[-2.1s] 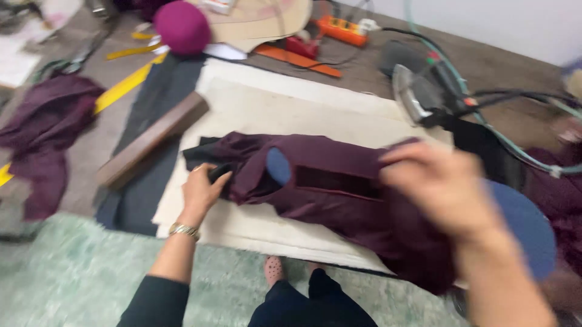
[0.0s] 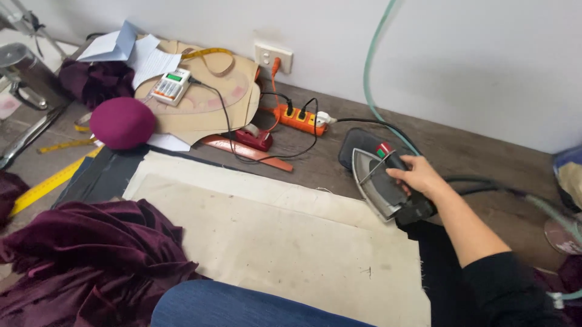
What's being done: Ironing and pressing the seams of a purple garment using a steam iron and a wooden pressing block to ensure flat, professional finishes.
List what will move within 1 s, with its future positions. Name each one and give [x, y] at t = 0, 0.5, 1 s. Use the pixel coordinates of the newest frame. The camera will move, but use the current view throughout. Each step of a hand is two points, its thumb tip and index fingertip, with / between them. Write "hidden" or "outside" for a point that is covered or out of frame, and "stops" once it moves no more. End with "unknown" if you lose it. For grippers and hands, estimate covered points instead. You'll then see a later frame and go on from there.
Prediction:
steam iron: [387, 184] [370, 166] [374, 164]
right hand: [388, 173]/[392, 166] [383, 174]/[389, 152] [397, 194]/[407, 160]

